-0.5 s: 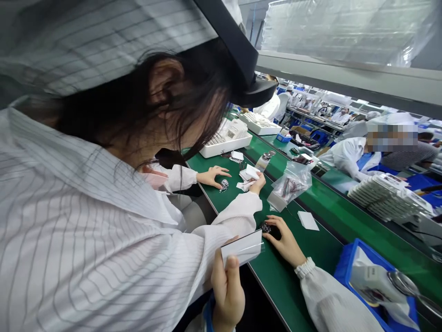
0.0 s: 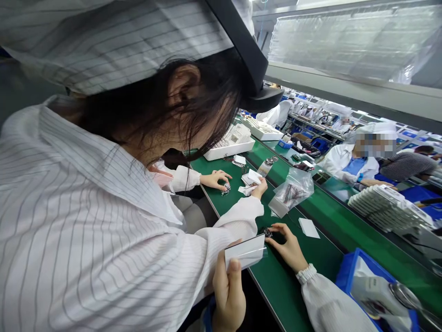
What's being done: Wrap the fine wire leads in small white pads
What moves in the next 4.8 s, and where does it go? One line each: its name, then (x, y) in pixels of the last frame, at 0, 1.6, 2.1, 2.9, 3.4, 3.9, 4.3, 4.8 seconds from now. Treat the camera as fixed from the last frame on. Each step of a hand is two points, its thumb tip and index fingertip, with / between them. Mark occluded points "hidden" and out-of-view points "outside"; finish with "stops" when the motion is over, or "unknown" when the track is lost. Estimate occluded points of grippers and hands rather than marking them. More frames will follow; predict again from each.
white square panel with black edge and wire lead: (245, 253) hidden (308, 287) (293, 305) (323, 330) outside stops
folded white wiping cloth: hidden hidden hidden (335, 324) outside (414, 296) (410, 295) (408, 295)
left hand: (233, 258)/(237, 240) (279, 177)/(281, 181) (306, 221)/(304, 213) (291, 314)/(301, 310) outside outside stops

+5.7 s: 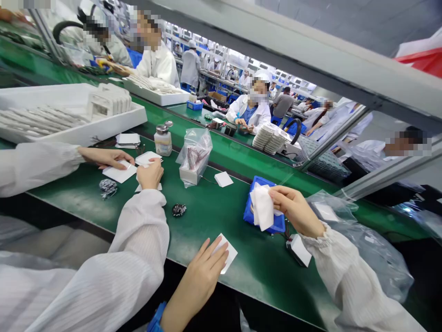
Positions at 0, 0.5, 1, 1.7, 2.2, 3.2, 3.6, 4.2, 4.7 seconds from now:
white square panel with black edge and wire lead: (224, 253) (211, 250) (211, 247) (213, 246) stops
folded white wiping cloth: (262, 206) (219, 213) (214, 219) (213, 221) (214, 230) (231, 236) (228, 242) (240, 245) (242, 243)
left hand: (218, 262)/(231, 255) (210, 262)/(219, 253) (207, 262)/(218, 254) (210, 262)/(218, 253) (210, 261)/(219, 252) (210, 259)/(220, 253) (209, 260)/(220, 255) (209, 260)/(220, 253) (216, 266)/(216, 244)
right hand: (268, 191)/(264, 193) (224, 222)/(217, 219) (217, 231)/(208, 228) (217, 230)/(210, 228) (215, 233)/(210, 233) (235, 249)/(228, 248) (233, 253)/(227, 257) (242, 237)/(234, 230) (246, 232)/(241, 232)

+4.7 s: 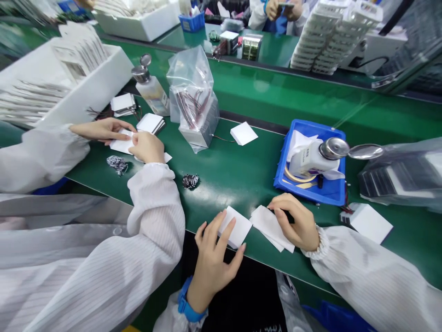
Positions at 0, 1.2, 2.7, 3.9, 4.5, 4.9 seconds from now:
white square panel with black edge and wire lead: (235, 227) (249, 137) (229, 146) stops
white square panel with black edge and wire lead: hidden hidden (231, 267) (210, 260) (215, 245) (200, 240)
folded white wiping cloth: (270, 227) (274, 238) (234, 302) (216, 292) (207, 268) (183, 271)
left hand: (238, 242)/(236, 222) (249, 143)/(243, 130) (229, 293)/(255, 258) (218, 260)/(241, 248) (219, 251)/(241, 228) (191, 239)/(221, 225)
right hand: (276, 211)/(269, 212) (277, 238)/(270, 241) (241, 318)/(219, 284) (212, 248)/(177, 250) (217, 255)/(191, 256) (205, 287)/(175, 286)

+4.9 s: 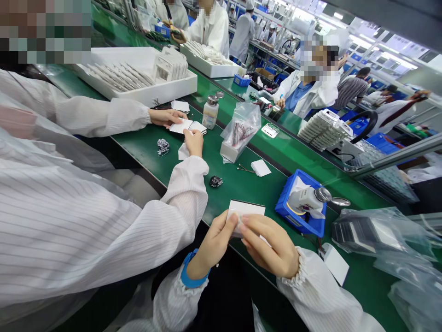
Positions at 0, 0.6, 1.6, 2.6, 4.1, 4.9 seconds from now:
white square panel with black edge and wire lead: (245, 215) (247, 229) (247, 228) (252, 228) (263, 236) (259, 231)
folded white wiping cloth: (239, 227) (256, 240) (260, 238) (271, 236) stops
left hand: (236, 214)/(249, 215) (252, 231)/(256, 242) (250, 231)/(252, 242) (252, 234)/(265, 225) (255, 242)/(270, 225) (256, 240)/(267, 221)
right hand: (249, 242)/(239, 230) (256, 226)/(248, 218) (256, 221)/(248, 221) (258, 225)/(257, 227) (260, 242)/(262, 240) (267, 240)/(267, 234)

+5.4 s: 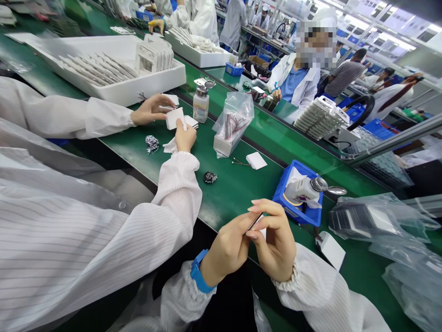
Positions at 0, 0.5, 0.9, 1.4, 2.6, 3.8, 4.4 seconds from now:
white square panel with black edge and wire lead: (254, 224) (253, 225) (254, 224) (251, 224) (244, 217) outside (294, 330)
left hand: (250, 233)/(261, 212) (248, 235)/(259, 214) (249, 233)/(261, 213) (246, 233)/(258, 214) (236, 223)/(249, 209) (191, 218)/(191, 191) (163, 99)/(178, 101)
right hand: (251, 229)/(253, 229) (248, 237)/(256, 229) (250, 229)/(253, 231) (268, 219)/(266, 226) (312, 191)/(302, 192) (207, 187)/(210, 188) (205, 181)/(210, 181)

